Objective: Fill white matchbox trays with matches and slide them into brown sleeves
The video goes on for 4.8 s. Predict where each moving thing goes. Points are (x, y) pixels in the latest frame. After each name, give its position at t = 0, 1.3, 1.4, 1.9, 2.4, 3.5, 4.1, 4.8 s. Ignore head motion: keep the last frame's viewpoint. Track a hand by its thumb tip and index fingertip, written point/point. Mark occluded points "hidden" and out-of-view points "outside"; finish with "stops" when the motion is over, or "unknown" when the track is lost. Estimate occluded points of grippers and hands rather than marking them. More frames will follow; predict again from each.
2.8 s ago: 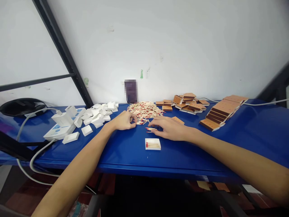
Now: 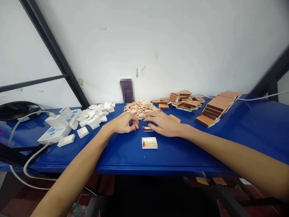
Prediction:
left hand: (133, 127)/(138, 128) (142, 128)/(147, 128) (142, 127)/(147, 126) (139, 122)/(142, 120) (138, 125)/(137, 124) (142, 128)/(140, 124) stops
right hand: (148, 124)/(143, 123) (147, 128)/(147, 130) (149, 125)/(147, 127) (147, 127)/(144, 129) (148, 127)/(145, 128) (155, 121)/(151, 125) (158, 127)/(160, 129) (151, 125)/(145, 127)

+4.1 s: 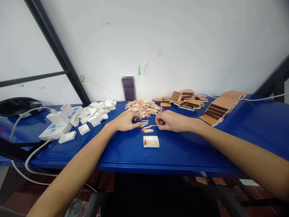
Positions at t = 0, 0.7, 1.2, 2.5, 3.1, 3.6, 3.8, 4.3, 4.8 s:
right hand: (160, 126)/(161, 128) (152, 124)/(147, 125) (151, 125)/(147, 127) (151, 124)/(145, 125) (152, 126)/(143, 129) (152, 126)/(143, 129) (152, 128)/(143, 131) stops

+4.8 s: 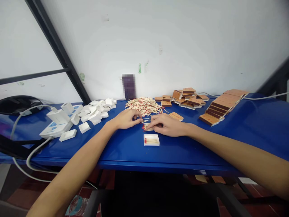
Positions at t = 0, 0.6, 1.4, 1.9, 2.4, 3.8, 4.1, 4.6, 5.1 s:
small bunch of red-tipped matches: (148, 128) (148, 128) (148, 126) (147, 126) (150, 125) (149, 124) (148, 122) stops
left hand: (143, 120)/(141, 120) (143, 119)/(145, 120) (146, 127)/(144, 128) (146, 126)/(144, 128) (149, 125)/(145, 127) (147, 125)/(145, 126) (147, 124)/(144, 125) stops
right hand: (153, 127)/(145, 130) (149, 130)/(149, 126) (150, 126)/(154, 127) (150, 126)/(149, 127) (154, 125)/(152, 127) (150, 125)/(151, 126) (148, 124)/(150, 126) (147, 123)/(148, 125) (148, 122)/(148, 123)

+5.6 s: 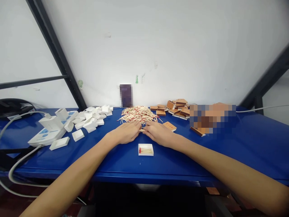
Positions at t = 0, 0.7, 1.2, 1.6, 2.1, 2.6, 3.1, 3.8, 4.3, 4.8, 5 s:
white matchbox tray: (146, 149) (146, 149) (146, 149) (146, 149) (144, 149) (143, 149) (143, 148) (144, 136) (144, 141) stops
small bunch of red-tipped matches: (143, 130) (146, 146) (146, 147) (146, 147) (144, 149) (143, 148) (143, 147) (144, 135) (143, 142) stops
left hand: (140, 131)/(139, 131) (143, 151)/(140, 148) (141, 146)/(137, 143) (141, 152)/(138, 145) (143, 149)/(137, 146) (141, 156)/(137, 144) (141, 154)/(139, 144) (139, 124)/(136, 125) (134, 126)/(134, 128) stops
right hand: (143, 132)/(146, 134) (146, 149)/(151, 153) (147, 150)/(152, 151) (145, 148)/(151, 147) (143, 148)/(149, 148) (146, 147)/(145, 145) (147, 147)/(142, 143) (146, 139)/(142, 132) (145, 146)/(141, 138) (144, 145)/(142, 147) (143, 143)/(142, 144)

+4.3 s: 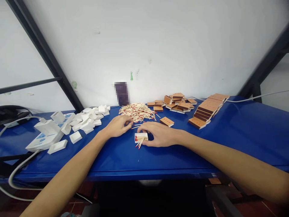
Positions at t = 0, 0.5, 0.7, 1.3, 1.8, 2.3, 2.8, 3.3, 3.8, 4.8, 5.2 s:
few red-tipped matches: hidden hidden hidden hidden hidden hidden hidden (146, 126) (147, 126) (140, 129) (140, 130)
left hand: (131, 124)/(131, 126) (132, 125)/(132, 127) (132, 125)/(132, 127) (132, 125)/(132, 128) (134, 124)/(133, 128) (140, 140)/(136, 135) (142, 142)/(135, 136) (135, 125)/(133, 128) (135, 129)/(136, 128) (131, 122)/(135, 122) (133, 122)/(138, 123)
right hand: (143, 143)/(138, 135) (141, 142)/(140, 144) (140, 141)/(140, 141) (142, 137)/(140, 139) (143, 134)/(138, 137) (143, 135)/(139, 136) (142, 136)/(140, 137) (149, 124)/(143, 125) (149, 123)/(143, 124) (143, 128)/(142, 130) (143, 127)/(143, 130)

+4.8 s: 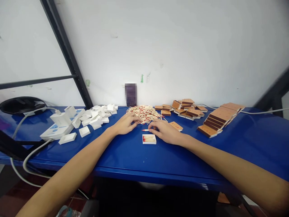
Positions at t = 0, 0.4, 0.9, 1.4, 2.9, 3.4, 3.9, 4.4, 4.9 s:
left hand: (138, 122)/(142, 123) (140, 123)/(144, 124) (140, 123)/(143, 126) (139, 126)/(141, 131) (140, 129)/(146, 129) (142, 129)/(145, 129) (143, 129)/(145, 130) (135, 127)/(139, 127) (138, 128)/(142, 126)
right hand: (149, 129)/(148, 131) (150, 129)/(149, 132) (150, 129)/(150, 132) (150, 129)/(149, 131) (151, 130)/(145, 128) (150, 130)/(148, 130) (150, 131)/(148, 132) (149, 134)/(147, 134) (151, 129)/(146, 126)

